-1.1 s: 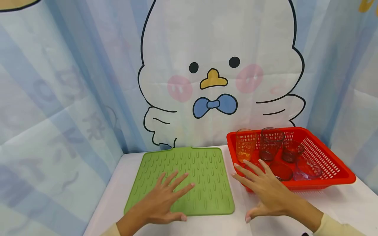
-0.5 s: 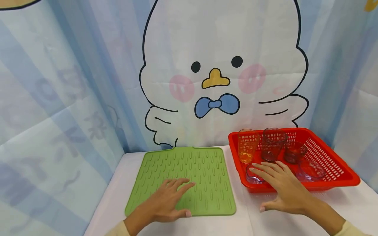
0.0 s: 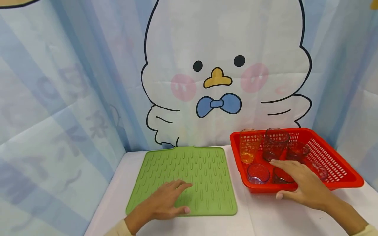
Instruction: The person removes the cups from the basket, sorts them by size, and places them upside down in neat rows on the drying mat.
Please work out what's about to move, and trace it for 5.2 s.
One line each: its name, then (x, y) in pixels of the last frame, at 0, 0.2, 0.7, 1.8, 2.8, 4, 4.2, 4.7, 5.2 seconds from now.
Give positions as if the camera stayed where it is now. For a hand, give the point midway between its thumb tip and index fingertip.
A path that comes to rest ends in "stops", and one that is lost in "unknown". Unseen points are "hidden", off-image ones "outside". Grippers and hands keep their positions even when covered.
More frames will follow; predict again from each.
clear blue cup: (318, 171) (318, 171) (318, 171) (318, 171) (313, 172) (309, 167) (308, 163) (303, 153) (284, 158)
left hand: (193, 194) (191, 195) (183, 198) (179, 201) (178, 202) (179, 199) (180, 195) (185, 188) (195, 178)
right hand: (271, 179) (278, 173) (292, 165) (314, 164) (313, 171) (308, 163) (309, 160) (303, 152) (285, 157)

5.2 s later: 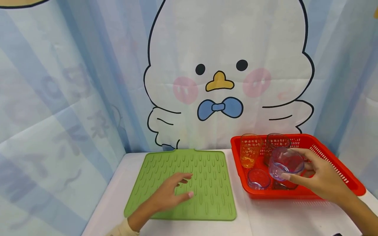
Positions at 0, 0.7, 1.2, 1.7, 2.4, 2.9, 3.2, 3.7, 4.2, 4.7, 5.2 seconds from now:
clear blue cup: (285, 165) (258, 185) (244, 202) (235, 211) (232, 211) (227, 197) (224, 190) (224, 189) (221, 188) (220, 190) (225, 191)
left hand: (194, 182) (211, 189) (224, 200) (231, 210) (231, 210) (225, 195) (222, 186) (223, 184) (222, 183) (221, 184) (218, 187)
right hand: (286, 163) (256, 183) (243, 200) (234, 210) (233, 208) (229, 204) (225, 199) (222, 194) (222, 195) (226, 195) (232, 191)

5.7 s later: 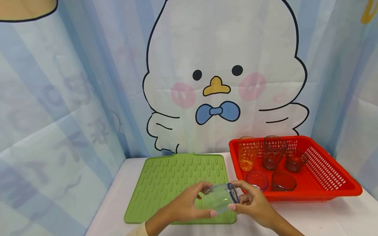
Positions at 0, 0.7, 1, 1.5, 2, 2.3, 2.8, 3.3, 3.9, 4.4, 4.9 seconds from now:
clear blue cup: (222, 198) (224, 200) (224, 201) (225, 203) (217, 199) (205, 194) (184, 187) (174, 182) (168, 178) (160, 176) (158, 176)
left hand: (216, 197) (191, 201) (177, 202) (157, 202) (143, 207) (142, 211) stops
right hand: (229, 195) (231, 195) (231, 196) (230, 197) (221, 193) (209, 188) (185, 181) (174, 176) (168, 173) (160, 171) (160, 170)

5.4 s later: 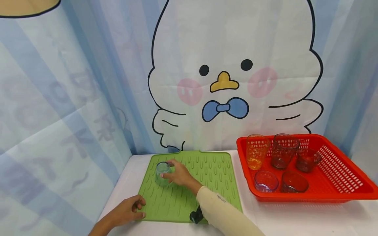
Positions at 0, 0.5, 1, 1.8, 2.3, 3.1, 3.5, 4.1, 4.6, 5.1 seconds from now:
right hand: (165, 167) (166, 168) (172, 165) (179, 177) (200, 180) (249, 179) (270, 172) (289, 169) (291, 174) (292, 178)

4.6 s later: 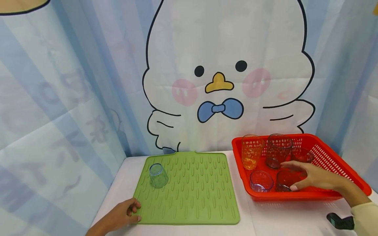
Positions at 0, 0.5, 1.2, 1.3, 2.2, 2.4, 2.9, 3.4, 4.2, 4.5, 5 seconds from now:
smoky gray cup: (289, 181) (289, 181) (289, 181) (289, 181) (286, 181) (286, 180) (287, 180) (287, 177) (289, 170) (279, 171) (262, 183)
right hand: (285, 173) (286, 178) (287, 179) (287, 178) (284, 177) (284, 178) (285, 179) (284, 174) (286, 166) (278, 169) (261, 181)

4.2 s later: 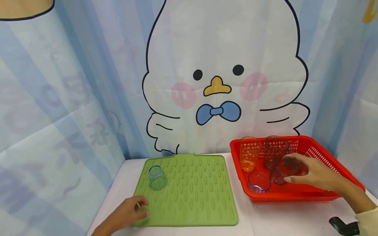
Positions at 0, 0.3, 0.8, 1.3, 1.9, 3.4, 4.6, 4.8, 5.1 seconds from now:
smoky gray cup: (285, 171) (276, 171) (260, 183) (244, 196) (229, 209) (222, 214) (220, 210) (219, 211) (217, 210)
left hand: (152, 209) (162, 206) (177, 204) (197, 205) (212, 206) (220, 213) (219, 207) stops
right hand: (283, 167) (275, 170) (259, 182) (243, 195) (229, 209) (221, 215) (217, 217) (219, 217) (222, 216)

